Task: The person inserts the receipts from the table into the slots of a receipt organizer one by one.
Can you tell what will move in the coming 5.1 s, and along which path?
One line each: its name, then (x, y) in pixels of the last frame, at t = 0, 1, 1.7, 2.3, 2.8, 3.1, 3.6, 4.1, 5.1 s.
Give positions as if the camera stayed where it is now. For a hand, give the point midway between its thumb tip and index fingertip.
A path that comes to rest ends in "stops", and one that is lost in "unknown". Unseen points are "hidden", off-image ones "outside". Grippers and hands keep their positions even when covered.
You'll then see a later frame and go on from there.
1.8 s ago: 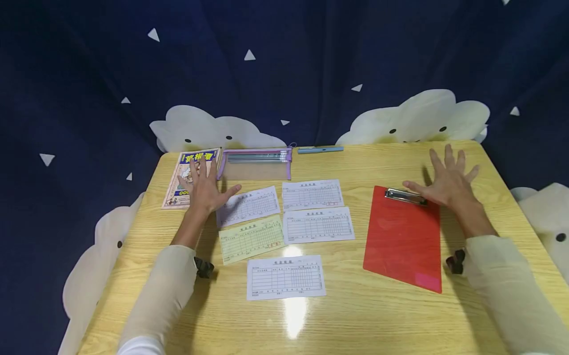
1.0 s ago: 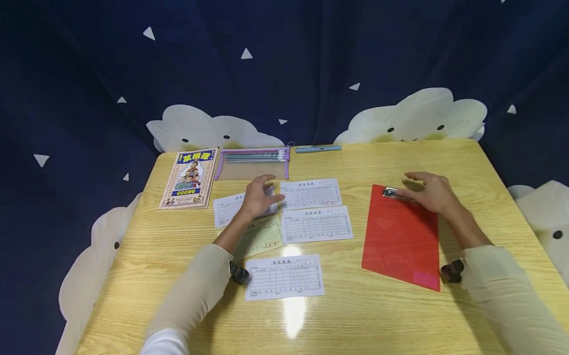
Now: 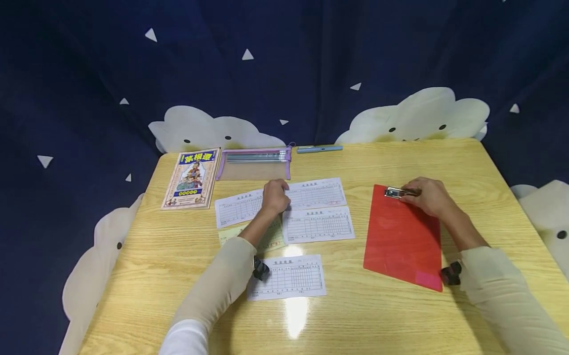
white paper receipt: (316, 193) (312, 192) (323, 178) (354, 200) (383, 215) (392, 216) (396, 215) (401, 212) (401, 208)
left hand: (289, 195) (293, 187) (302, 174) (338, 190) (359, 206) (366, 211) (372, 209) (379, 211) (381, 206)

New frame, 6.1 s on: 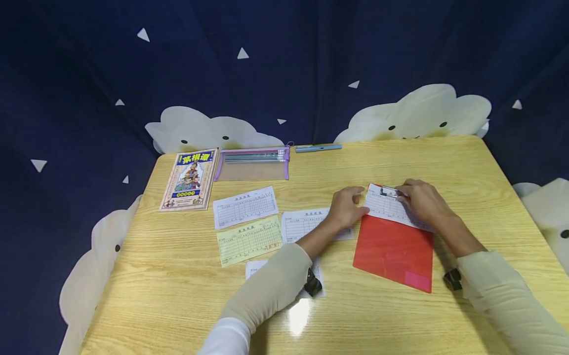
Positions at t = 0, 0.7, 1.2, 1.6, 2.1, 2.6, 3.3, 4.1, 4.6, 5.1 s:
white paper receipt: (314, 223) (314, 223) (314, 223) (318, 225) (317, 221) (315, 215) (311, 201) (354, 206) (379, 216) (392, 216)
left hand: (368, 199) (304, 201) (293, 215) (289, 217) (292, 214) (292, 212) (291, 196) (331, 195) (354, 206) (366, 210)

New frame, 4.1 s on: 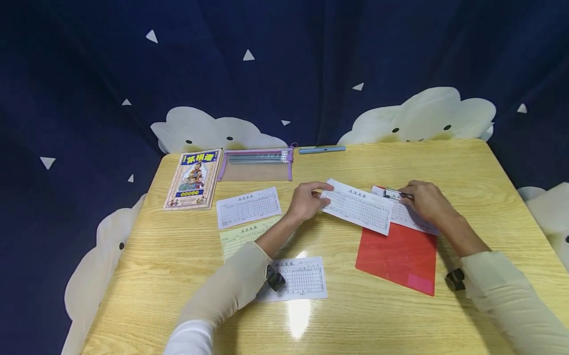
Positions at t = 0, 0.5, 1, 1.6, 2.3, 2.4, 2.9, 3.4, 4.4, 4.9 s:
white paper receipt: (357, 207) (382, 218) (395, 218) (402, 218) (404, 215) (404, 214) (404, 211) stops
left hand: (334, 196) (357, 207) (369, 211) (375, 213) (377, 210) (378, 209) (380, 207) (381, 205) (302, 194) (246, 201)

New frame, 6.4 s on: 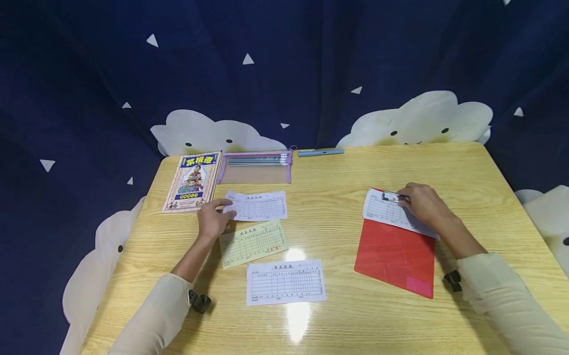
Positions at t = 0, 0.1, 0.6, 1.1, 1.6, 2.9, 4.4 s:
white paper receipt: (255, 206) (257, 204) (269, 193) (314, 189) (359, 209) (402, 221) (403, 213)
left hand: (236, 207) (237, 205) (249, 192) (293, 186) (338, 201) (375, 216) (379, 210)

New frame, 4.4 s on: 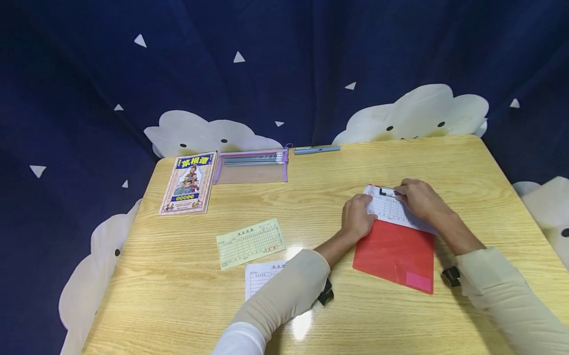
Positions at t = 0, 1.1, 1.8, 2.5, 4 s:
yellow paper receipt: (250, 244) (250, 244) (250, 244) (246, 240) (293, 209)
left hand: (376, 206) (324, 207) (242, 229) (235, 244) (276, 210)

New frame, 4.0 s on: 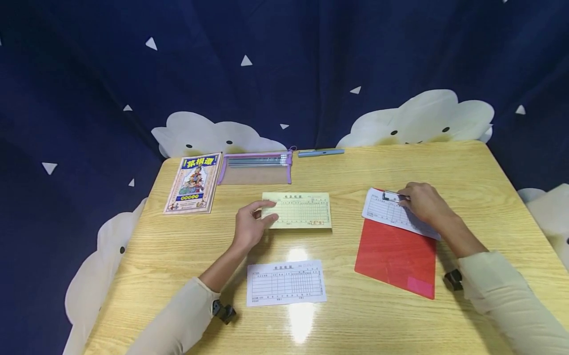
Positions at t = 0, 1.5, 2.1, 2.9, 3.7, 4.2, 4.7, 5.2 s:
yellow paper receipt: (297, 210) (393, 223) (401, 222) (403, 219) (403, 214) stops
left hand: (279, 211) (373, 216) (380, 219) (380, 217) (381, 213) (382, 211) (364, 212) (308, 231)

